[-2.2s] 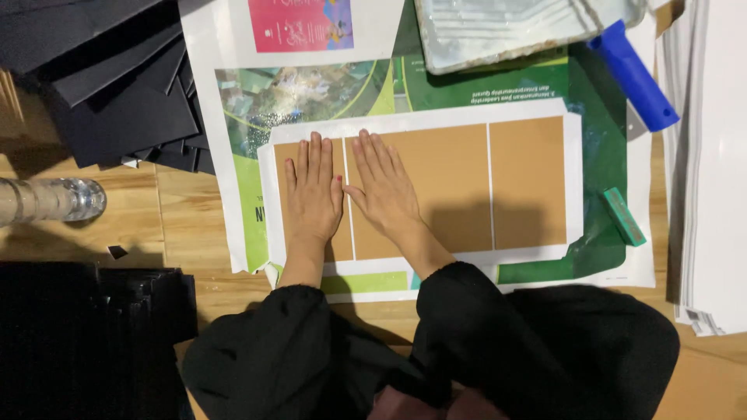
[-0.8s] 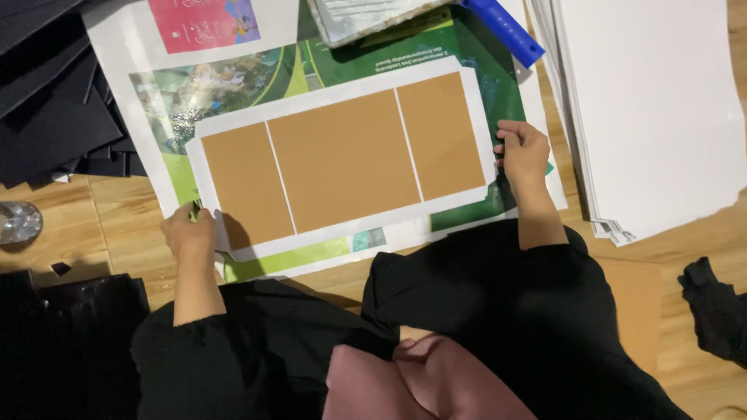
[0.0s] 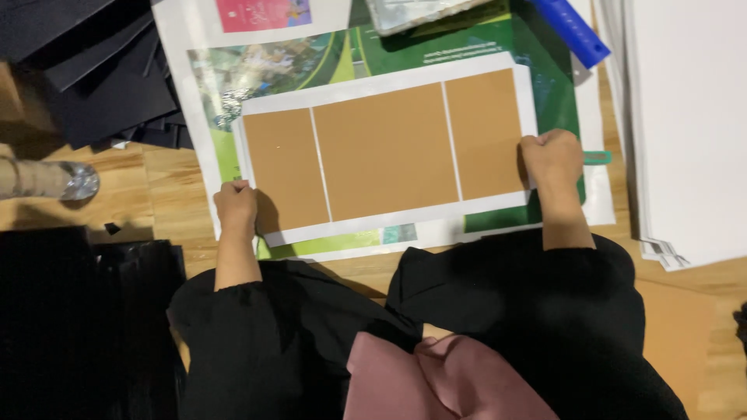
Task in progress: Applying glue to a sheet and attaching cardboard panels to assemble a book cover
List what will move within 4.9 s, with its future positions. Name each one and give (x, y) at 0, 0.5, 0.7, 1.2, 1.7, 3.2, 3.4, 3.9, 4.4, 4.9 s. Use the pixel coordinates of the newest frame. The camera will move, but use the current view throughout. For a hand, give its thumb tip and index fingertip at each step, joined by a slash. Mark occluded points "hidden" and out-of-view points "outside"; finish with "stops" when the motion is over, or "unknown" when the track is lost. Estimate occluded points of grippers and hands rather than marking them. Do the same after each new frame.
book cover sheet with three cardboard panels: (386, 152) (379, 148) (333, 133) (333, 129) (337, 153) (341, 155) (341, 152) stops
small green plastic creasing tool: (586, 157) (586, 157) (586, 157) (586, 157) (586, 157) (586, 157) (586, 157) (586, 157) (586, 157) (514, 136)
left hand: (245, 193)/(246, 188) (231, 173)/(226, 162) (177, 124)/(169, 94) (336, 190)/(340, 130) (347, 197)/(345, 157) (362, 165)/(402, 109) (365, 165)/(396, 110) (367, 163)/(378, 113) (394, 188)/(411, 131) (394, 185)/(410, 134)
right hand: (534, 140)/(537, 144) (544, 138)/(549, 132) (533, 146)/(532, 137) (452, 131)/(471, 94) (456, 167)/(472, 136) (446, 173)/(451, 144) (448, 171)/(449, 130) (449, 170)/(430, 139) (463, 171)/(438, 144) (519, 146)/(508, 129)

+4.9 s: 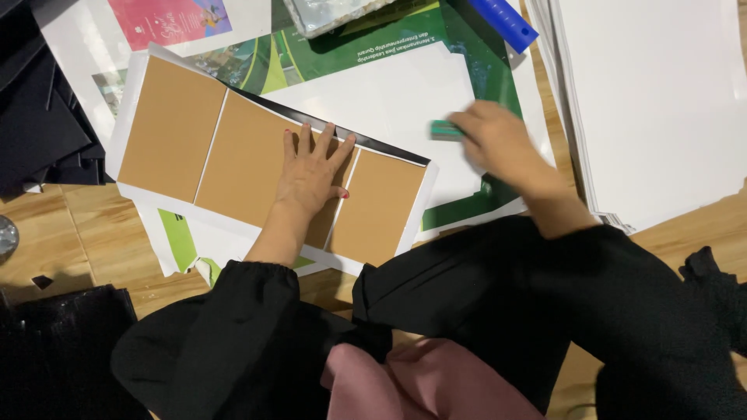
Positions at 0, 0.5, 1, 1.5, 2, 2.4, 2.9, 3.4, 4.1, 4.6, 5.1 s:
book cover sheet with three cardboard panels: (274, 168) (275, 169) (277, 172) (279, 172) (279, 171) (279, 177) (281, 179) (282, 178) (282, 181) stops
small green plastic creasing tool: (456, 129) (405, 161) (370, 134) (409, 180) (414, 178) (355, 129) (314, 122) (361, 142) (365, 132) (322, 146) (374, 167)
left hand: (345, 193)/(354, 137) (345, 193)/(351, 140) (342, 192)/(339, 134) (341, 194)/(340, 138) (343, 198)/(329, 131) (305, 191)/(296, 107) (297, 188)/(283, 116) (297, 190)/(286, 116) (299, 191)/(284, 121) stops
right hand: (464, 138)/(450, 122) (418, 167)/(403, 157) (383, 140)/(372, 124) (414, 179)/(406, 170) (416, 183)/(409, 173) (368, 143)/(361, 128) (328, 132)/(320, 119) (364, 152)/(367, 138) (369, 151)/(370, 131) (338, 159)/(327, 147) (378, 177)/(381, 164)

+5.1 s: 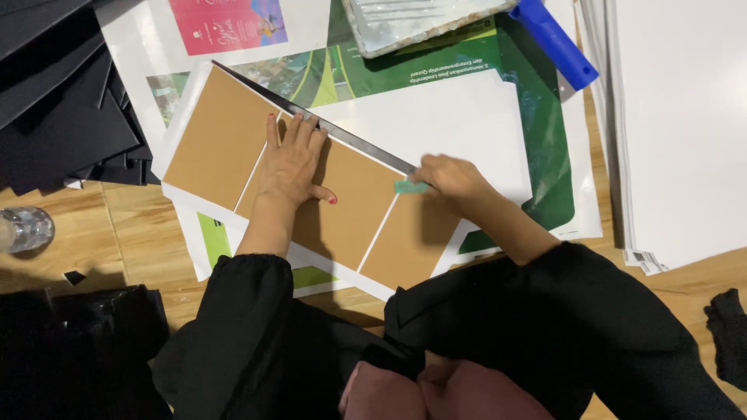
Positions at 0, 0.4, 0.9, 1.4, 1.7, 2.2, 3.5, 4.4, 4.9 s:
small green plastic creasing tool: (417, 187) (458, 194) (373, 128) (351, 133) (298, 98) (288, 107) (231, 76) (343, 160) (411, 170)
left hand: (334, 204)/(322, 133) (331, 203)/(323, 123) (331, 205)/(316, 117) (293, 189)/(267, 102) (291, 189)/(264, 102) (288, 190)/(263, 104) (292, 189)/(261, 117) (285, 188)/(264, 96) (289, 192)/(268, 108)
right hand: (416, 195)/(420, 182) (457, 198)/(460, 186) (376, 149)/(372, 126) (357, 141)/(353, 126) (303, 108)/(302, 95) (301, 122)/(296, 112) (249, 90)/(247, 81) (346, 157)/(339, 148) (410, 187)/(410, 173)

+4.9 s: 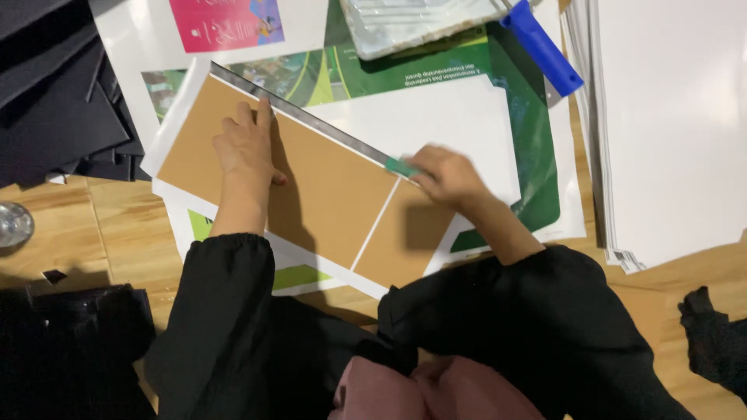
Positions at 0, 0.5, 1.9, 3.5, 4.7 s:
book cover sheet with three cardboard panels: (315, 191) (315, 193) (313, 195) (259, 81) (296, 159)
small green plastic creasing tool: (407, 170) (483, 156) (305, 114) (502, 150) (502, 150)
left hand: (285, 191)/(265, 106) (303, 192)/(263, 127) (330, 220)/(258, 148) outside/(54, 29) (354, 190)/(374, 152)
right hand: (407, 187)/(407, 174) (471, 172)/(475, 151) (313, 121)/(301, 106) (514, 208)/(451, 168) (437, 190)/(447, 163)

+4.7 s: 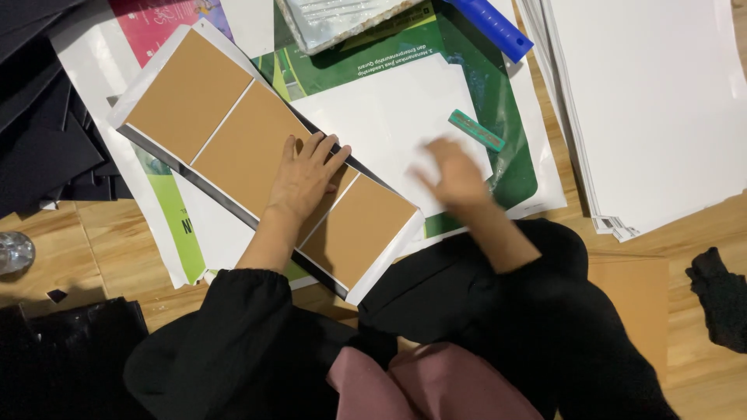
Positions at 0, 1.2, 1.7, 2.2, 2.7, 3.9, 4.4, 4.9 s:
book cover sheet with three cardboard panels: (271, 165) (267, 168) (273, 171) (273, 172) (273, 174) (273, 187) stops
small green plastic creasing tool: (476, 131) (378, 159) (406, 219) (427, 234) (375, 143) (353, 188) (400, 229) (419, 228)
left hand: (333, 189)/(348, 149) (330, 191)/(330, 153) (332, 197)/(333, 157) (332, 199)/(332, 158) (307, 209)/(307, 122) (302, 215)/(294, 132) (307, 216)/(297, 133) (308, 217)/(295, 134)
right hand: (412, 179)/(420, 151) (371, 176)/(377, 161) (408, 224)/(409, 214) (430, 240)/(425, 223) (373, 155)/(374, 142) (353, 191)/(348, 177) (402, 233)/(395, 218) (422, 233)/(413, 223)

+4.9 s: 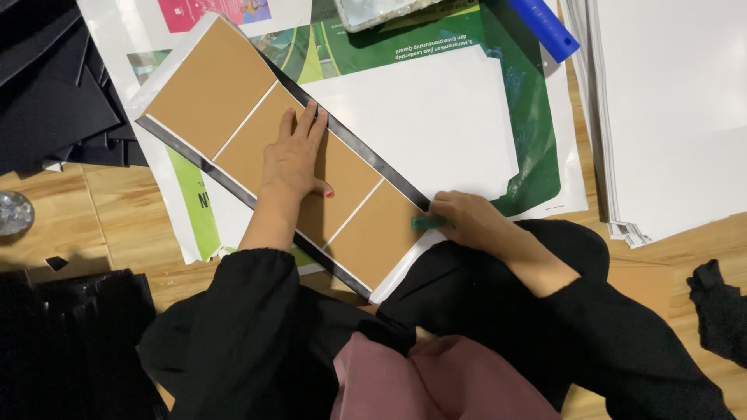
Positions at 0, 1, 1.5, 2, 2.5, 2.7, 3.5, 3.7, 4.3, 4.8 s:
small green plastic creasing tool: (433, 222) (325, 134) (264, 63) (239, 24) (237, 42) (232, 30) (233, 31) (242, 52) (279, 71) (356, 174)
left hand: (327, 202)/(322, 116) (327, 183)/(280, 87) (329, 183)/(280, 90) (329, 183)/(280, 91) (330, 182)/(282, 92) (330, 182)/(281, 91) (330, 183)/(279, 90) (330, 181)/(278, 91) (331, 179)/(260, 84) (328, 179)/(273, 82)
right hand: (439, 227)/(431, 216) (332, 129)/(327, 124) (278, 77)/(270, 63) (251, 43)/(255, 30) (252, 57)/(248, 51) (246, 38)/(240, 32) (244, 39)/(241, 25) (261, 64)/(257, 56) (291, 88)/(282, 76) (357, 178)/(357, 162)

